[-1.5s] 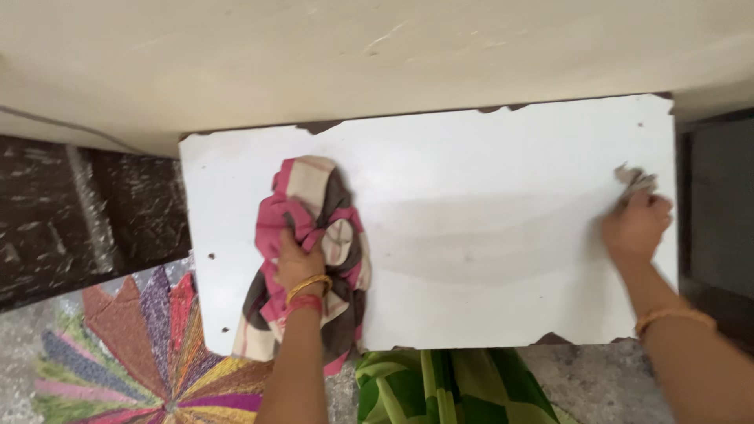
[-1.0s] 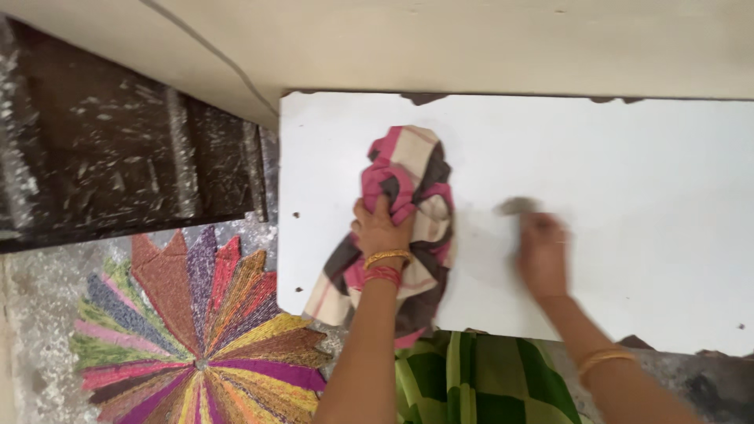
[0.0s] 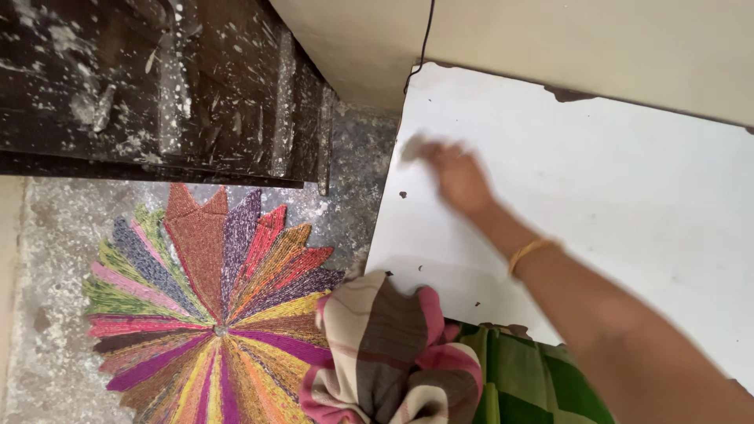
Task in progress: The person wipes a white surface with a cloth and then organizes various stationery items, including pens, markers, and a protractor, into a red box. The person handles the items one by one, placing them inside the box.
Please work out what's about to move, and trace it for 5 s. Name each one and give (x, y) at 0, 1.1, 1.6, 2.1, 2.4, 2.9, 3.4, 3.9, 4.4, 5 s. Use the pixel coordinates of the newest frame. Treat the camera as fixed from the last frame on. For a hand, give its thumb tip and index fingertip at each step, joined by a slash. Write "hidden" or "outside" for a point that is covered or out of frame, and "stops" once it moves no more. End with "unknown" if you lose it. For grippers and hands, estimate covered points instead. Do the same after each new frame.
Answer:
pink, cream and brown checkered cloth: (389, 353) (386, 346) (504, 210) (539, 226) stops
small grey wiping rag: (413, 148) hidden (748, 298) (620, 282) outside (708, 228) (716, 205) outside (672, 211) outside
left hand: (357, 362)/(366, 355) (363, 335)/(363, 333) (522, 202)/(499, 184) (597, 278)/(607, 260) (609, 287)/(578, 248) (620, 287)/(579, 242) (626, 292)/(582, 245) (632, 290)/(641, 205) (626, 284)/(641, 205) (617, 267)/(641, 204)
right hand: (449, 175)/(424, 156) (453, 308)/(438, 292) (706, 316)/(728, 300) (645, 323)/(631, 291) outside (717, 274)/(716, 251) (710, 249)/(714, 220) outside (677, 258)/(688, 222) outside

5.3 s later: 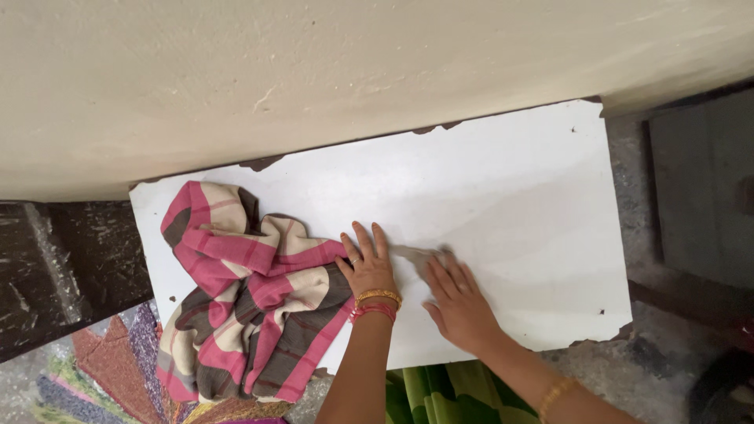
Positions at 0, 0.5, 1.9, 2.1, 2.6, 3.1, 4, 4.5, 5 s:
pink, cream and brown checkered cloth: (245, 292) (245, 292) (245, 292) (245, 292) (236, 299) (230, 287) (218, 265) (225, 263) (232, 267)
small grey wiping rag: (422, 258) (497, 135) (577, 329) (498, 304) (494, 289) (401, 258) (349, 141) (327, 252) (338, 271)
left hand: (384, 288)/(373, 223) (375, 277)/(374, 221) (389, 309)/(366, 226) (389, 305)/(366, 225) (352, 312)/(353, 287) (300, 292)/(257, 254) (230, 276)/(196, 253) (237, 270)/(206, 255) (235, 274)/(200, 256)
right hand: (433, 295)/(435, 251) (464, 172)/(495, 140) (528, 349)/(553, 326) (475, 347)/(490, 318) (495, 333)/(492, 298) (398, 298)/(398, 278) (342, 181)/(351, 152) (348, 290)/(336, 260) (337, 325)/(341, 295)

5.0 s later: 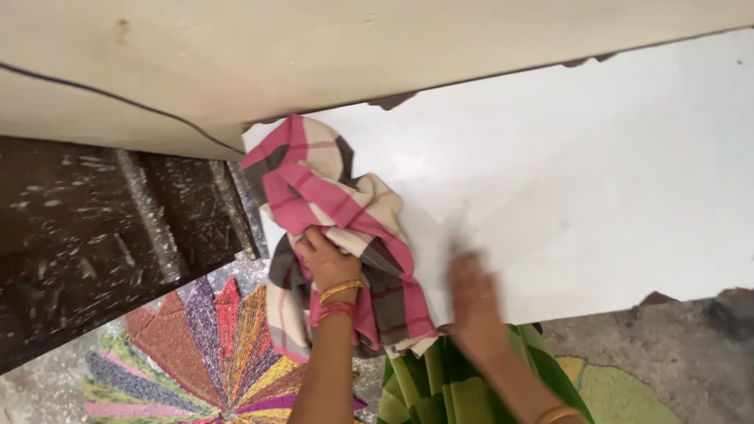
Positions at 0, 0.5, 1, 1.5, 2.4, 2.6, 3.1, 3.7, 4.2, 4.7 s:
pink, cream and brown checkered cloth: (336, 238) (326, 241) (338, 245) (338, 245) (338, 245) (338, 245) (338, 245) (325, 254) (383, 250) (525, 211)
small grey wiping rag: (459, 236) (637, 237) (514, 256) (699, 184) (732, 121) (670, 217) (584, 149) (421, 265) (569, 210) (423, 206)
left hand: (346, 243)/(312, 223) (424, 264)/(404, 236) (508, 277)/(472, 220) (516, 285)/(476, 227) (522, 287)/(480, 227) (523, 284)/(481, 224) (492, 268)/(476, 221) (367, 279)/(295, 257) (428, 262)/(409, 242) (410, 236)/(397, 220)
right hand: (464, 292)/(466, 261) (615, 282)/(613, 263) (545, 291)/(524, 263) (686, 221)/(700, 187) (717, 157)/(729, 127) (670, 254)/(674, 220) (600, 182)/(590, 157) (436, 290)/(420, 275) (584, 232)/(586, 219) (449, 228)/(445, 207)

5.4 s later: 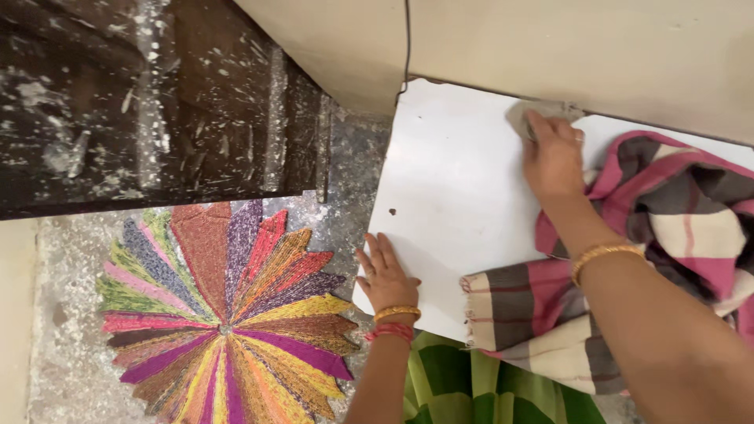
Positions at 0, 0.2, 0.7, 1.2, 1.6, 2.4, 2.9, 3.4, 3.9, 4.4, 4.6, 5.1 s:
pink, cream and brown checkered cloth: (654, 259) (654, 259) (654, 259) (654, 259) (654, 259) (654, 259) (654, 259) (613, 263) (567, 252) (558, 249) (560, 247) (548, 239)
small grey wiping rag: (536, 115) (433, 140) (480, 134) (374, 284) (527, 173) (455, 239) (493, 345) (703, 344) (673, 324) (671, 350) (674, 351) (659, 353)
left hand: (418, 282)/(377, 231) (414, 281)/(375, 231) (414, 284)/(375, 234) (382, 290)/(352, 255) (386, 299)/(352, 261) (372, 279)/(350, 264) (452, 277)/(437, 261) (609, 301)/(590, 263) (599, 311)/(567, 281) (598, 329)/(560, 310) (625, 315)/(568, 288) (639, 306)/(599, 274)
right hand: (524, 146)/(520, 125) (440, 184)/(427, 169) (491, 164)/(476, 138) (397, 295)/(378, 279) (533, 195)/(525, 174) (472, 274)/(456, 256) (514, 359)/(506, 345) (729, 349)/(716, 338) (699, 331)/(686, 322) (684, 348)/(693, 333) (687, 347)/(696, 334) (661, 349)/(661, 328)

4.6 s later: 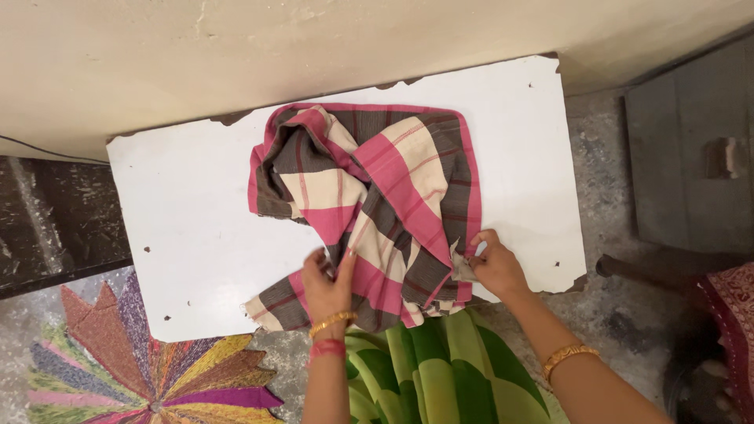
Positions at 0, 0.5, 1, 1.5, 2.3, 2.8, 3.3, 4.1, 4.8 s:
pink, cream and brown checkered cloth: (368, 212) (363, 208) (314, 198) (324, 200) stops
small grey wiping rag: (463, 267) (448, 275) (371, 264) (505, 248) (537, 243) (471, 240) (527, 222) (489, 268) (444, 312)
left hand: (359, 257)/(323, 251) (365, 245)/(333, 230) (268, 217)/(244, 199) (374, 268)/(359, 251) (390, 283)/(386, 265) (396, 274)/(395, 256) (394, 263)/(396, 250) (415, 285)/(404, 256) (435, 296)/(432, 291)
right hand: (471, 259)/(478, 244) (446, 271)/(446, 251) (376, 264)/(372, 247) (508, 253)/(512, 244) (531, 261)/(534, 247) (488, 265)/(482, 253) (530, 246)/(529, 235) (506, 285)/(503, 281) (476, 266)/(473, 266)

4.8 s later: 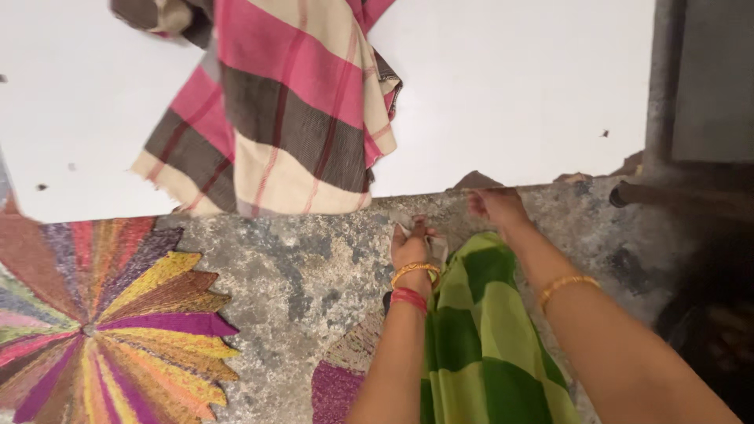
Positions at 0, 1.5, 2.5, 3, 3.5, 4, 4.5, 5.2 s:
pink, cream and brown checkered cloth: (277, 94) (277, 94) (277, 94) (290, 12) (381, 33) (250, 25) stops
small grey wiping rag: (431, 245) hidden (99, 271) (69, 247) (45, 186) (38, 157) (10, 196) outside
red box of stationery: hidden (443, 300) (109, 197) (138, 180) (98, 122) (61, 87) outside outside
left hand: (421, 226)/(418, 220) (376, 327)/(372, 313) (110, 279)/(126, 276) (71, 253)/(88, 254) (41, 188)/(65, 193) (38, 153)/(54, 158) (11, 177)/(26, 177) outside
right hand: (475, 191)/(470, 193) (520, 341)/(512, 327) (206, 187)/(223, 180) (177, 59)/(120, 25) (350, 55)/(332, 32) (164, 129)/(185, 95) (62, 128)/(47, 76) outside

